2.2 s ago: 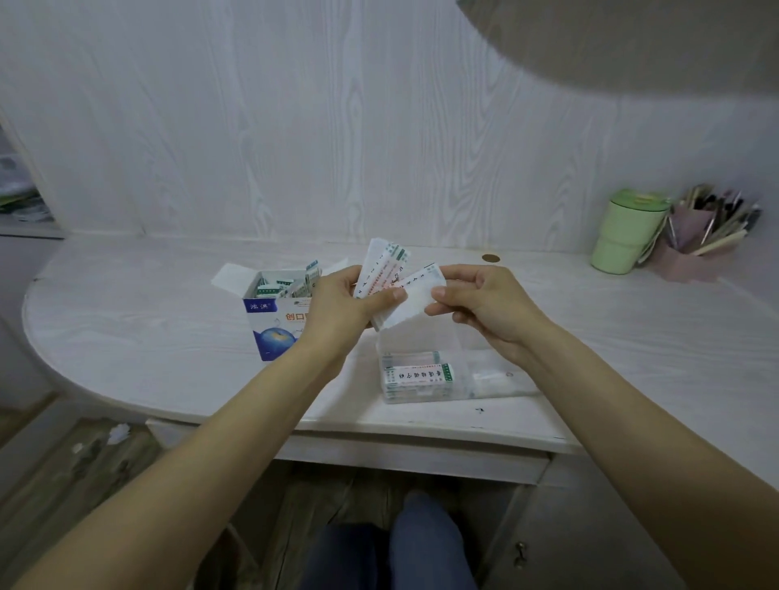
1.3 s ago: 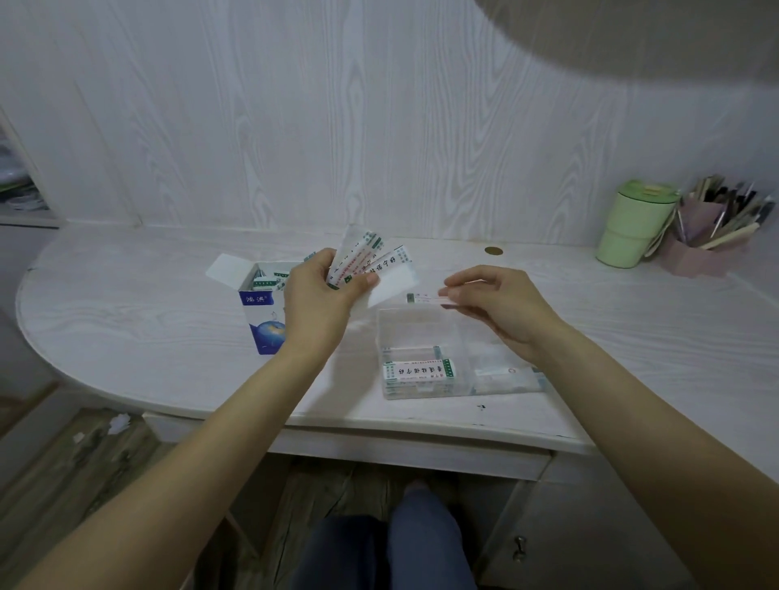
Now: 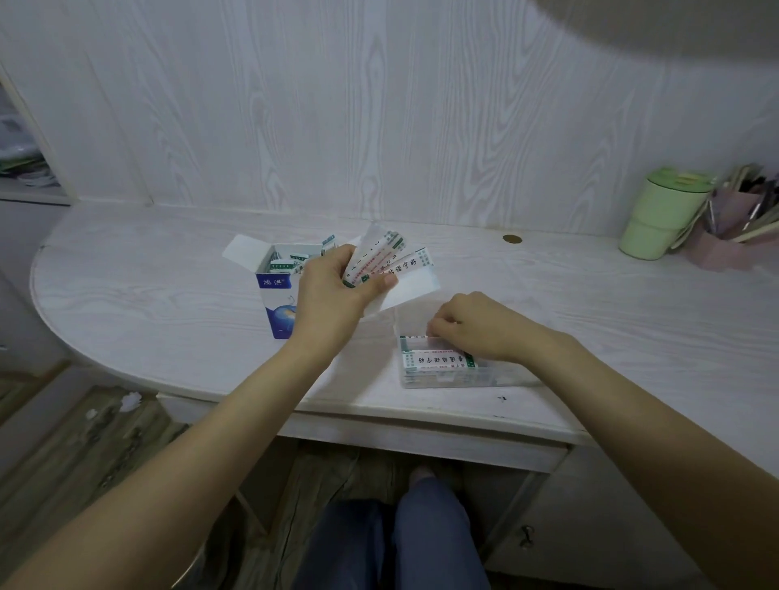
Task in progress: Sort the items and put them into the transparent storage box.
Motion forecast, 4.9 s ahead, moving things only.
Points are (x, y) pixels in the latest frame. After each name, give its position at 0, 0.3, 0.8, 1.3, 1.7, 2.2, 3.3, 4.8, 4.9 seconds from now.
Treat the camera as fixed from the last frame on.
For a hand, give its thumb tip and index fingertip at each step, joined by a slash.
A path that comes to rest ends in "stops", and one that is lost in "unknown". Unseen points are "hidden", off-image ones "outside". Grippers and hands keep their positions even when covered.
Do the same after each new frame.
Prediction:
first bunch of wrapped bandages: (375, 254) (376, 255) (387, 255) (374, 265) (374, 271) (391, 286) (396, 273) (398, 286) (403, 287)
white bandage with red logos and blue ends: (410, 287) (410, 287) (421, 286) (445, 340) (443, 353) stops
green-printed wrapped bandage: (407, 263) (409, 263) (426, 261) (412, 279) (411, 286) (420, 302) (444, 294) (435, 341) (435, 341)
left hand: (393, 272)/(387, 260) (395, 273)/(388, 262) (409, 276)/(404, 261) (393, 284)/(387, 265) (392, 291)/(387, 272) (404, 303)/(401, 299) (393, 271)/(413, 299) (408, 279)/(419, 292) (414, 279)/(425, 300)
right hand: (432, 322)/(450, 341) (435, 296)/(416, 304) (450, 272)/(449, 273) (468, 329)/(460, 331) (466, 338)/(455, 342) (457, 345)/(454, 348) (462, 284)/(460, 280) (427, 276)/(416, 270) (433, 276)/(423, 265)

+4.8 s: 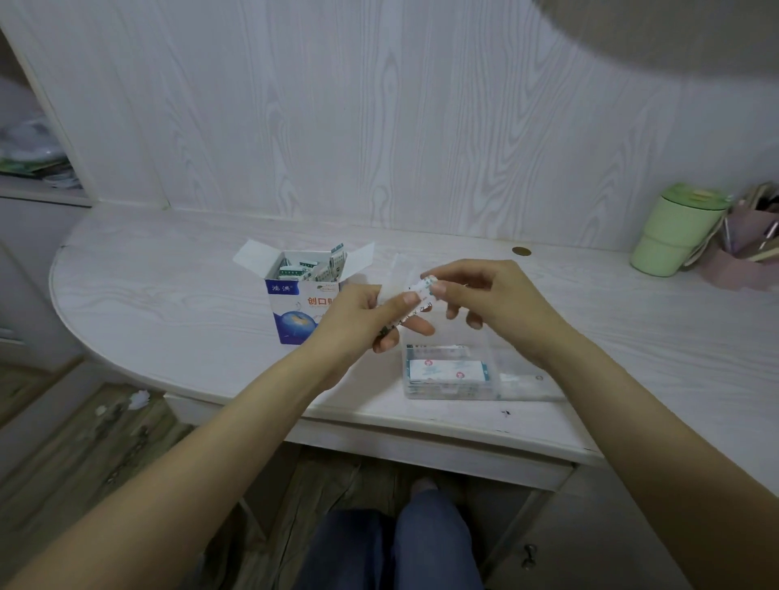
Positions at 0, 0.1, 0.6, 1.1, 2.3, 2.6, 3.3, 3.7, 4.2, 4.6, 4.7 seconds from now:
first bunch of wrapped bandages: (404, 296) (409, 297) (404, 288) (422, 301) (438, 346) (440, 348) hidden hidden hidden hidden hidden
green-printed wrapped bandage: (420, 296) (427, 300) (438, 343) (438, 352) hidden hidden hidden hidden hidden hidden hidden
second bunch of wrapped bandages: hidden hidden hidden hidden hidden hidden (332, 266) (325, 273) (328, 228) (384, 268) (412, 287)
left hand: (415, 289)/(425, 302) (420, 290)/(430, 310) (380, 294)/(391, 301) (410, 301)/(416, 297) (421, 323)/(419, 328) (427, 316)/(417, 334) (322, 299)/(313, 227) (306, 305)/(317, 252) (339, 259)/(333, 222) (383, 251)/(401, 278) (410, 272)/(424, 295)
right hand: (434, 287)/(423, 281) (439, 287)/(429, 276) (456, 326)/(449, 330) (452, 337)/(438, 344) (458, 337)/(452, 339) (456, 340)/(449, 341) (377, 235)/(358, 224) (336, 267)/(329, 259) (343, 201)/(339, 207) (408, 256)/(401, 245) (432, 275)/(428, 262)

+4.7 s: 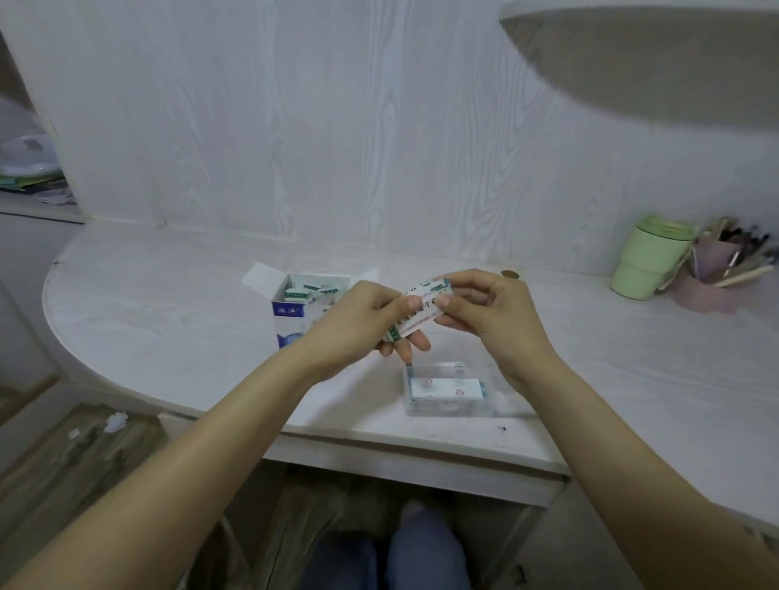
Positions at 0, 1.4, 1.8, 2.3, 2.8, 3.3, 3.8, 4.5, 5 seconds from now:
second bunch of wrapped bandages: (419, 309) (398, 304) (390, 300) (405, 302) (371, 289) (379, 289) (395, 294) (458, 305) (466, 304)
green-printed wrapped bandage: hidden hidden hidden (423, 346) (433, 358) (431, 370) (438, 368) stops
white bandage with red logos and blue ends: hidden (413, 326) (411, 323) (431, 314) (394, 311) (404, 313) (419, 320) (537, 373) (524, 399)
left hand: (416, 295)/(429, 317) (408, 319)/(403, 314) (406, 318)/(398, 310) (433, 329)/(426, 306) (390, 302)/(390, 288) (404, 305)/(402, 287) (424, 314)/(420, 293) (473, 315)/(478, 306) (481, 317)/(484, 307)
right hand: (437, 299)/(433, 286) (447, 357)/(440, 359) (451, 357)/(437, 363) (434, 328)/(436, 318) (452, 345)/(452, 342) (452, 356)/(443, 364) (441, 302)/(433, 300) (564, 362)/(566, 363) (535, 383)/(539, 383)

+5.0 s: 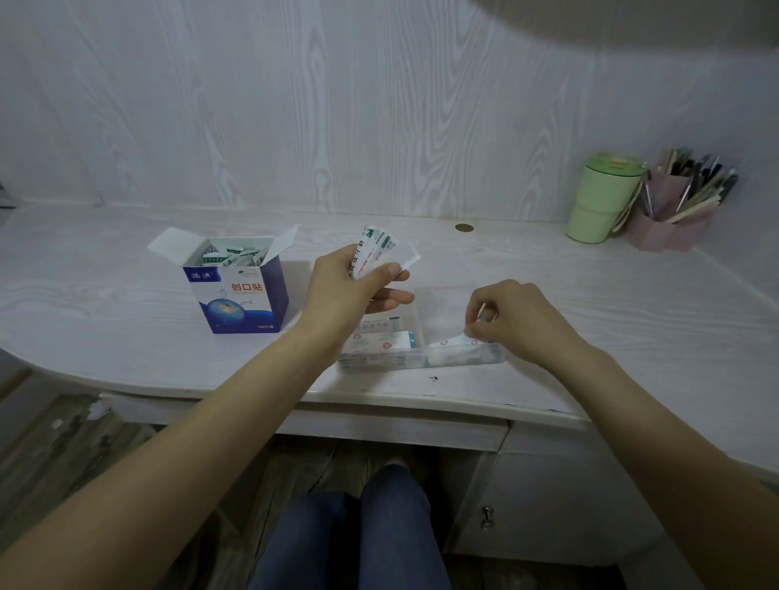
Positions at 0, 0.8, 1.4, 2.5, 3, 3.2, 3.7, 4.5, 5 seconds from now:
second bunch of wrapped bandages: (374, 251) (369, 247) (339, 245) (316, 250) (326, 251) (335, 255) (344, 257) (312, 254) (316, 252)
green-printed wrapped bandage: (400, 257) (399, 254) (376, 263) (360, 320) (365, 320) (365, 320) (365, 320) hidden hidden
green-printed wrapped bandage: hidden hidden hidden hidden (332, 272) (345, 286) (359, 293) (368, 322) (364, 322)
left hand: (396, 264)/(396, 253) (394, 261)/(391, 247) (361, 258)/(366, 250) (308, 242)/(329, 253) (338, 255)/(345, 250) (355, 266)/(360, 254) (361, 267)/(365, 260) (319, 252)/(329, 254) (331, 251)/(339, 259)
right hand: (467, 329)/(469, 329) (440, 323)/(467, 346) (397, 250)/(393, 256) (385, 313)/(379, 315) (383, 294)/(374, 299) (371, 258)/(369, 257) (384, 270)/(383, 267) (386, 307)/(385, 310) (369, 230)/(361, 259)

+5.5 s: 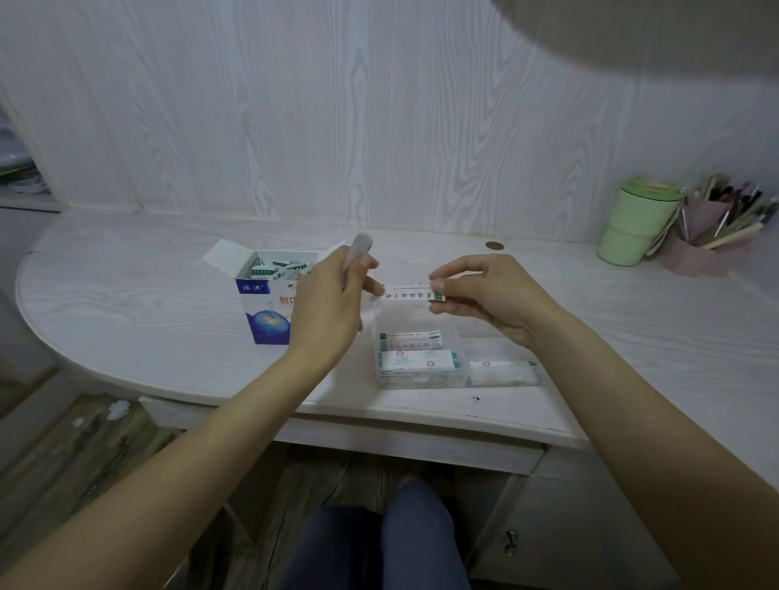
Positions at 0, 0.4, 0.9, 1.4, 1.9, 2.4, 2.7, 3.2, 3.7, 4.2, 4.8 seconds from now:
second bunch of wrapped bandages: (358, 252) (361, 256) (370, 265) (375, 269) (346, 247) (370, 264) (373, 264) (403, 284) (411, 306) (412, 334) (410, 340)
green-printed wrapped bandage: (413, 294) (416, 332) (407, 340) (410, 340) (410, 340) hidden hidden hidden hidden hidden hidden
green-printed wrapped bandage: hidden hidden hidden (400, 280) (406, 313) (406, 335) (405, 335) (410, 339) (410, 339) hidden hidden
left hand: (362, 246)/(375, 263) (350, 249)/(384, 272) (377, 263)/(391, 268) (387, 265)/(402, 275) (344, 242)/(371, 265) (366, 265)/(396, 281) (367, 269)/(394, 282) (404, 289)/(409, 307) (388, 302)/(398, 292) (388, 316)/(398, 310) (381, 318)/(391, 324)
right hand: (433, 286)/(432, 284) (431, 316)/(431, 318) (428, 326)/(419, 330) (415, 258)/(412, 269) (427, 304)/(425, 301) (431, 327)/(425, 321) (425, 330)/(422, 329) (405, 282)/(399, 280) (428, 291)/(419, 292) (429, 323)/(426, 324) (430, 328)/(422, 327)

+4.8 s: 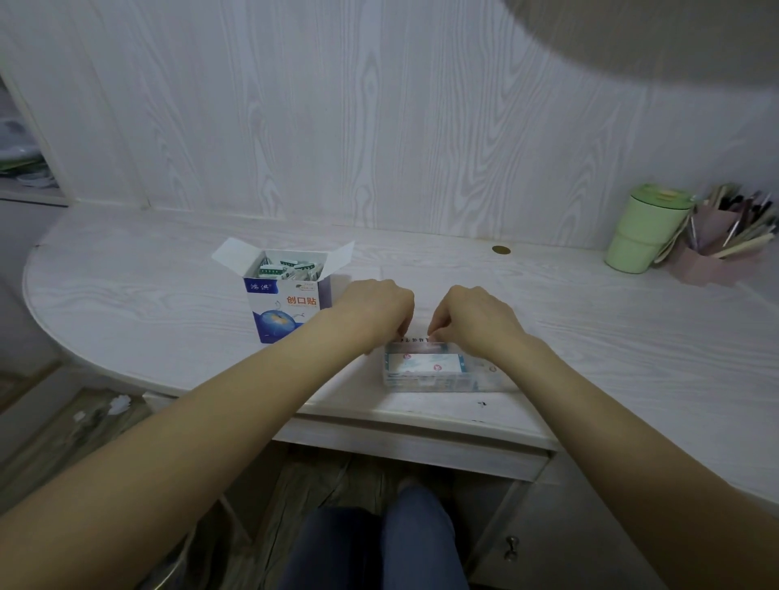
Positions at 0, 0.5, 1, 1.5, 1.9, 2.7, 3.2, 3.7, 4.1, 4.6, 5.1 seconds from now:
third bunch of wrapped bandages: hidden hidden hidden (295, 269) (297, 266) (304, 234) (386, 251) (402, 263) (386, 260) (367, 249) (365, 249)
green-printed wrapped bandage: hidden hidden hidden hidden hidden hidden (381, 269) (426, 309) (417, 318) (422, 324) (412, 342)
left hand: (388, 320)/(398, 327) (385, 289)/(388, 283) (289, 306)/(286, 230) (275, 303)/(286, 250) (275, 302)/(285, 247) (300, 267)/(292, 200) (373, 252)/(391, 267) (415, 299)/(416, 283) (402, 299)/(400, 278) (385, 280)/(380, 262) (383, 280)/(378, 264)
right hand: (437, 331)/(429, 330) (422, 302)/(423, 302) (319, 253)/(313, 249) (300, 270)/(297, 270) (302, 262)/(309, 259) (320, 218)/(311, 220) (395, 239)/(394, 238) (432, 295)/(446, 281) (432, 313)/(436, 292) (432, 311)/(430, 307) (429, 330)/(412, 330)

